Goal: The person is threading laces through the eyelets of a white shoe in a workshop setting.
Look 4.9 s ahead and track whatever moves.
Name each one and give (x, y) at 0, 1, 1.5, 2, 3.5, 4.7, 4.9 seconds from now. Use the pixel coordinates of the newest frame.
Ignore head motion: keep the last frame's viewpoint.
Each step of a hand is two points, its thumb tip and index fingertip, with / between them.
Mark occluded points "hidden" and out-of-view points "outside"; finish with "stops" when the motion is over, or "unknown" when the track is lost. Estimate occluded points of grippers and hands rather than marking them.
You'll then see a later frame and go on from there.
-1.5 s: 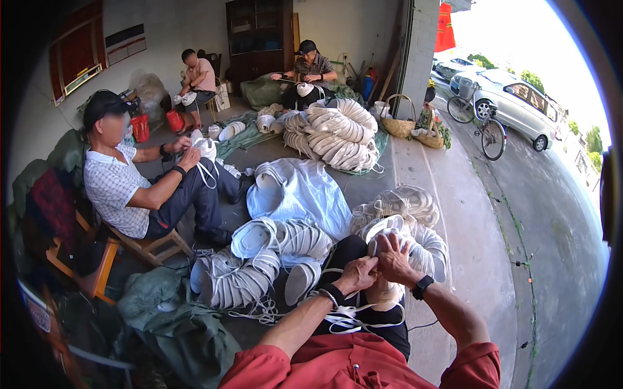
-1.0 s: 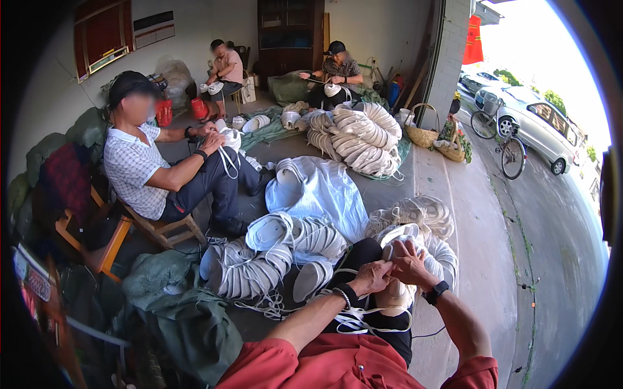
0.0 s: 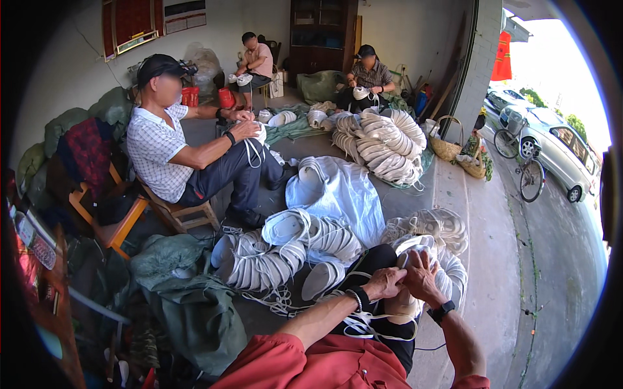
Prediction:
white shoelace: (391, 313) (396, 304) (414, 293) (416, 291) (417, 291) (401, 297) (400, 296)
left hand: (402, 285)/(401, 278) (400, 285)/(401, 280) (418, 287)/(417, 284) (419, 287)/(416, 286) (420, 289)/(418, 286) (419, 341)/(413, 336) (416, 328)/(410, 324)
right hand: (403, 281)/(405, 271) (432, 266)/(433, 265) (427, 284)/(431, 282) (428, 286)/(431, 284) (427, 288)/(428, 286) (421, 281)/(422, 277) (422, 279)/(425, 275)

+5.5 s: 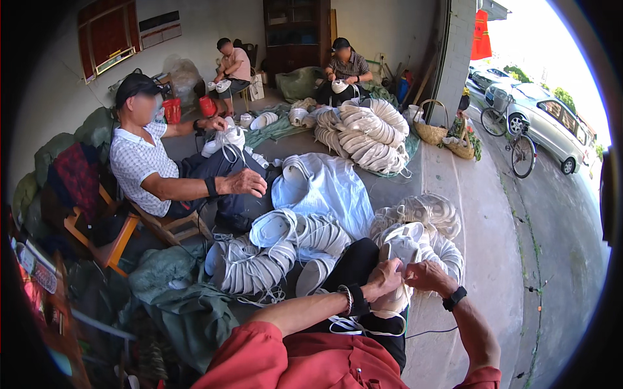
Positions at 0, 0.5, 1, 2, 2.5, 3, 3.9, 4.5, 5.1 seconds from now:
white sneaker: (394, 282) (391, 281) (385, 279) (381, 278) stops
white shoelace: (394, 287) (389, 286) (379, 286) (374, 286) (375, 285) (376, 285) (375, 285) (375, 284) (384, 284)
left hand: (399, 270)/(400, 267) (403, 272)/(404, 274) (388, 273)/(392, 278) (386, 272)/(392, 277) (389, 269)/(395, 271) (389, 271)/(390, 270) (388, 267)/(393, 268) (386, 269)/(389, 272) (383, 269)/(390, 269)
right hand: (407, 282)/(409, 276) (405, 290)/(407, 278) (398, 286)/(391, 279) (394, 286)/(389, 277) (396, 283)/(392, 276) stops

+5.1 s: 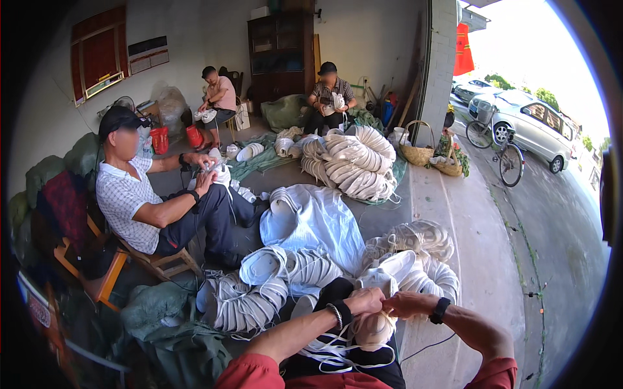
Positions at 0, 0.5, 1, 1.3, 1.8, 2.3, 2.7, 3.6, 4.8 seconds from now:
white shoelace: (379, 320) (379, 318) (376, 318) (376, 320) (377, 318) (375, 318) (373, 318) (362, 325) (363, 326)
left hand: (376, 306)/(384, 305) (378, 306)/(378, 304) (363, 302)/(373, 300) (373, 306)/(381, 307) (371, 305)/(376, 304) (378, 305)/(379, 307) (377, 307)/(381, 306) (378, 322)/(359, 321) (379, 328)/(362, 327)
right hand: (391, 313)/(386, 310) (387, 313)/(385, 313) (377, 309)/(375, 305) (383, 316)/(380, 317) (382, 311)/(381, 308) (382, 310)/(386, 309) stops

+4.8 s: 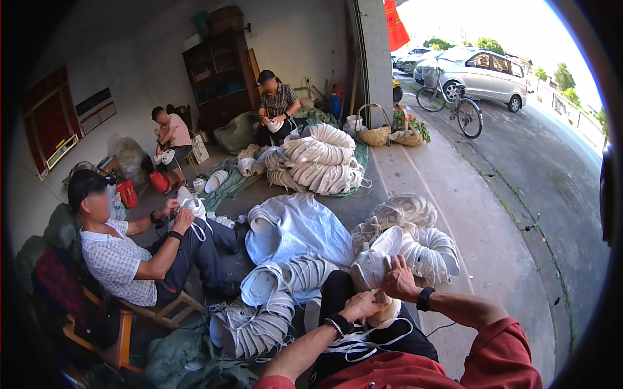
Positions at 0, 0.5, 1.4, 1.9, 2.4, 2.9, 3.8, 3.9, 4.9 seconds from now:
white shoelace: (373, 309) (374, 303) (362, 297) (359, 300) (364, 300) (369, 289) (378, 279) (378, 280) (381, 292)
left hand: (389, 306)/(372, 311) (386, 295)/(380, 281) (349, 283)/(353, 276) (355, 277)/(362, 275) (364, 276)/(372, 272) (369, 259)/(363, 270) (361, 298)/(357, 292) (363, 305)/(359, 297) (396, 340)/(401, 326)
right hand: (385, 285)/(387, 278) (379, 290)/(385, 283) (380, 266)/(377, 263) (360, 278)/(358, 276) (364, 271)/(364, 269) (370, 264)/(369, 260) (386, 245)/(384, 249) stops

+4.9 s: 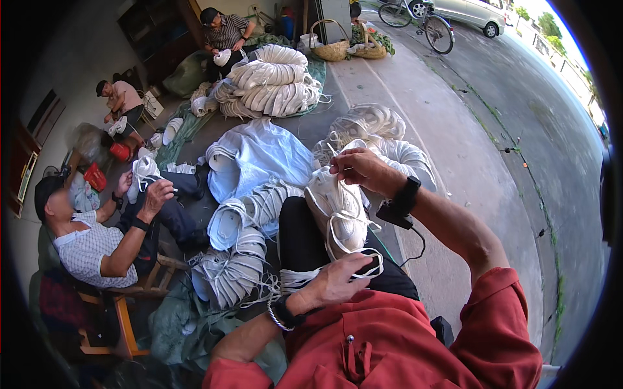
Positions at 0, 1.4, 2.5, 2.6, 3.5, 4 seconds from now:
white shoelace: (339, 220) (343, 225) (351, 165) (353, 155) (337, 218) (334, 221)
left hand: (364, 279)/(369, 261) (334, 237)/(338, 232) (355, 252)/(363, 236) (355, 250)/(362, 236) (327, 238)/(324, 236) (328, 238)/(323, 236)

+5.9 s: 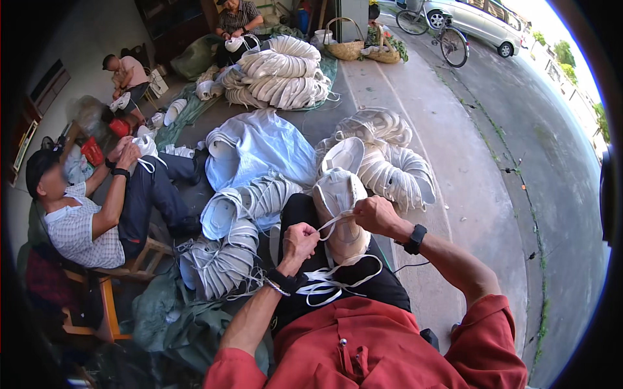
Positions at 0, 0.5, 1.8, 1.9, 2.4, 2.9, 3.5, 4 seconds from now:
white shoelace: (335, 221) (341, 218) (346, 215) (346, 215) (352, 216) (376, 165) (365, 139) (332, 162)
left hand: (318, 234)/(316, 235) (324, 228)/(327, 229) (322, 224)/(326, 227) (322, 223)/(326, 230) (324, 229)/(327, 237) (311, 220)/(311, 215) (350, 217)/(343, 154) (310, 175)/(322, 204)
right hand: (357, 216)/(359, 213) (365, 213)/(369, 220) (375, 208)/(377, 214) (375, 208)/(377, 214) (378, 191)/(375, 197) (420, 25)/(402, 26) unknown

